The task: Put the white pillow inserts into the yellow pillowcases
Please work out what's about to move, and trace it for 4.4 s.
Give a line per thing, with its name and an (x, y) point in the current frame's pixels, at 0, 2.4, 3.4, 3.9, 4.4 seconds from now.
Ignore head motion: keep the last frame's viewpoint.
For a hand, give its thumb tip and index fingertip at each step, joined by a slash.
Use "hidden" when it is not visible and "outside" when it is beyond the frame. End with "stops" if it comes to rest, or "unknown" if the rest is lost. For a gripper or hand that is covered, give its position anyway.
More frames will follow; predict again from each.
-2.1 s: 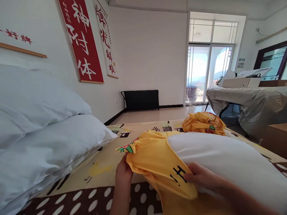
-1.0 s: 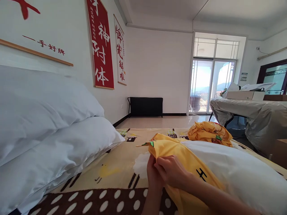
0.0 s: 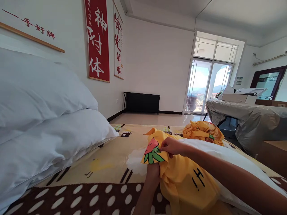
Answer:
yellow pillowcase with carrot print and 'Hi': (182, 174) (169, 167) (178, 169) (181, 167) (181, 160)
left hand: (164, 148)/(163, 148) (149, 165)/(144, 166) (151, 148)/(152, 147) (159, 148)/(157, 147) (158, 149)/(155, 160)
right hand: (159, 151)/(165, 152) (160, 198)/(165, 183) (167, 143)/(161, 140) (164, 136)/(165, 137) (170, 125)/(169, 125)

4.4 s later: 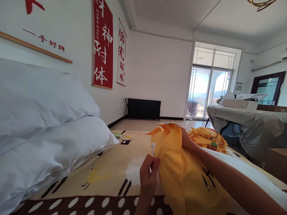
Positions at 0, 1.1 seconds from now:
yellow pillowcase with carrot print and 'Hi': (182, 170) (192, 166)
left hand: (157, 158)/(155, 170) (166, 162)/(165, 172)
right hand: (171, 132)/(169, 132) (183, 129)/(183, 133)

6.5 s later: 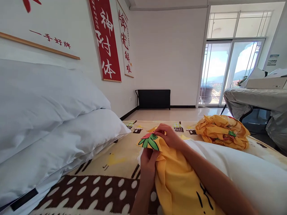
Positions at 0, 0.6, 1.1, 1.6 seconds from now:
yellow pillowcase with carrot print and 'Hi': (175, 176) (180, 178) (180, 179) (176, 182)
left hand: (158, 149)/(155, 142) (159, 150)/(157, 153) unknown
right hand: (154, 132)/(153, 135) (166, 133)/(166, 134) (159, 154)/(165, 155) (161, 159)/(158, 160)

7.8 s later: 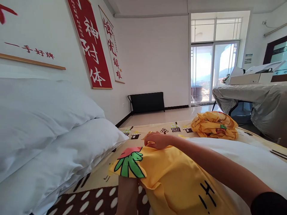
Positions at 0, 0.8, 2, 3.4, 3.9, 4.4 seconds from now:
yellow pillowcase with carrot print and 'Hi': (173, 176) (171, 174) (178, 164) (173, 172) (173, 172) (170, 166)
white pillow insert: (240, 164) (240, 164) (224, 168) (234, 157) stops
left hand: (137, 155)/(134, 153) (130, 156)/(128, 150) (142, 147)/(143, 147) (144, 151)/(144, 148) (146, 152)/(146, 153) (144, 149)/(148, 152)
right hand: (149, 145)/(147, 146) (147, 129)/(148, 133) (164, 109)/(169, 112) (147, 141)/(150, 145) (143, 142)/(149, 146) (144, 138)/(150, 143)

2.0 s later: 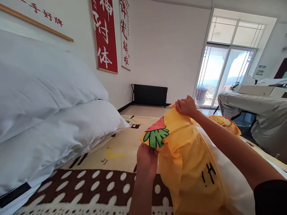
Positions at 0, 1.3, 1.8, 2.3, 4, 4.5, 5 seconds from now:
yellow pillowcase with carrot print and 'Hi': (186, 161) (180, 168) (179, 167) (178, 161) (177, 158) (211, 167) (198, 165)
white pillow insert: (233, 173) (247, 165) stops
left hand: (154, 136)/(154, 137) (153, 141)/(151, 138) (153, 142)/(152, 144) (154, 138)/(156, 143) unknown
right hand: (176, 102)/(179, 107) (155, 131)/(157, 136) (152, 132)/(157, 137) (154, 128)/(158, 134) (212, 193)/(196, 178) outside/(254, 181) (231, 158)/(225, 159)

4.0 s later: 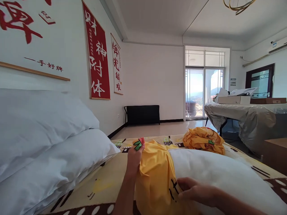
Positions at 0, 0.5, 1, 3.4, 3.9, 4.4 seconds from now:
yellow pillowcase with carrot print and 'Hi': (156, 176) (181, 179) (172, 179) (183, 179) outside outside
white pillow insert: (217, 176) (217, 176) (217, 176) (270, 168) (269, 205) (269, 205)
right hand: (180, 202)/(172, 193) (230, 195)/(212, 185) (193, 167)/(191, 169) (245, 184)/(235, 181) outside (200, 187)/(200, 188)

